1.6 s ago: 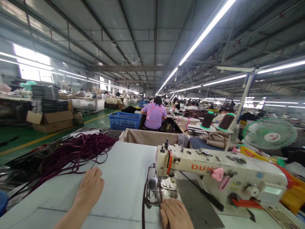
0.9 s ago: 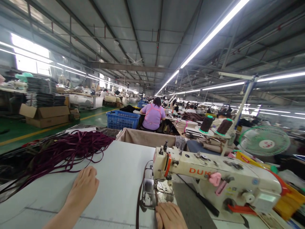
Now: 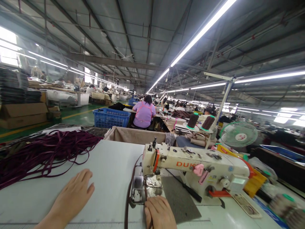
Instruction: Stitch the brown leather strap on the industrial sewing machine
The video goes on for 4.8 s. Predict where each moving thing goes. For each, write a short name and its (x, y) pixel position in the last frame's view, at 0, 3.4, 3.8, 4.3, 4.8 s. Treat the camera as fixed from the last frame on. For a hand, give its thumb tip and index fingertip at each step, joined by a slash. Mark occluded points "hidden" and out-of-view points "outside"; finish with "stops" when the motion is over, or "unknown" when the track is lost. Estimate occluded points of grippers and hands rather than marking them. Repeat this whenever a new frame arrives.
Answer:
long brown leather strap: (146, 195) outside outside outside outside
left hand: (91, 183)/(93, 177) (122, 226)/(122, 224) (123, 209)/(127, 199) outside outside

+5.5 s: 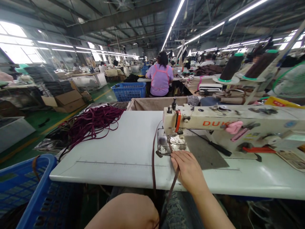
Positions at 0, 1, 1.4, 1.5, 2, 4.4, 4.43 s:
long brown leather strap: (175, 179) (172, 179) (170, 176) (170, 176) (171, 176) (168, 150) (168, 150)
left hand: (154, 219)/outside (158, 174)/(161, 171) (140, 149)/(141, 142) (135, 141)/(137, 135) (125, 138)/(130, 133) (134, 145)/(130, 134) (133, 148)/(130, 136)

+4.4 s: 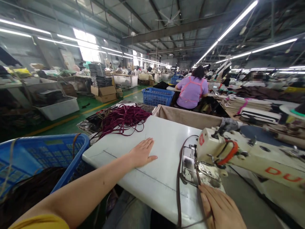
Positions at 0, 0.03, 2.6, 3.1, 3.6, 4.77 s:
long brown leather strap: (198, 180) (199, 180) (202, 228) (196, 214) (194, 218) (196, 214)

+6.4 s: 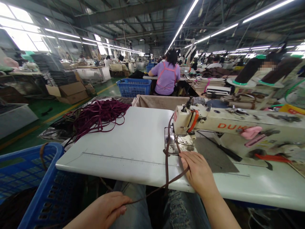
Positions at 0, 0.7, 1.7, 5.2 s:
long brown leather strap: (178, 177) (178, 175) (176, 174) outside
left hand: (126, 208)/(134, 205) (121, 206)/(124, 208) (112, 200)/(117, 202) (3, 217)/(21, 207)

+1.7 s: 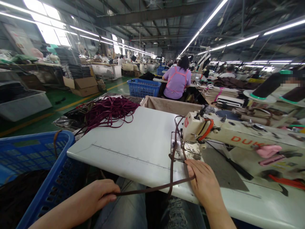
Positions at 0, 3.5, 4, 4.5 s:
long brown leather strap: (182, 181) outside (185, 193) (192, 189)
left hand: (116, 195)/(120, 198) (29, 192)/(43, 186) outside outside

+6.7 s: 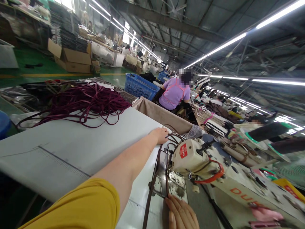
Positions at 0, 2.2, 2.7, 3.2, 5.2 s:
long brown leather strap: (167, 188) outside outside outside (171, 194)
left hand: (167, 138)/(169, 133) outside outside outside (156, 155)/(158, 145)
right hand: (171, 212)/(166, 196) (174, 218)/(168, 208) (175, 218)/(168, 207) (174, 218)/(168, 206) (178, 215)/(168, 206)

